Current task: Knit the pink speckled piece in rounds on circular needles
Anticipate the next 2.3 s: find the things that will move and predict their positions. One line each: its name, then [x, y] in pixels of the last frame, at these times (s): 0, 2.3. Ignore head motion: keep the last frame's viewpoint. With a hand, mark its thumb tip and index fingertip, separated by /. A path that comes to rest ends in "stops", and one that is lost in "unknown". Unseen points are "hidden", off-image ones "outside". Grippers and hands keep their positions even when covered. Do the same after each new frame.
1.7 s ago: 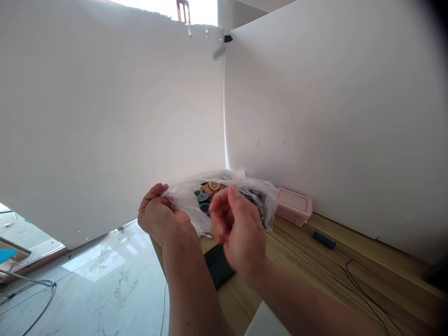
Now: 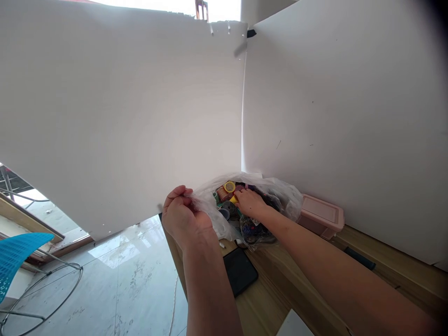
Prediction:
left hand: [189, 204]/[180, 191] [198, 201]/[190, 189]
right hand: [234, 204]/[235, 196] [229, 187]/[230, 184]

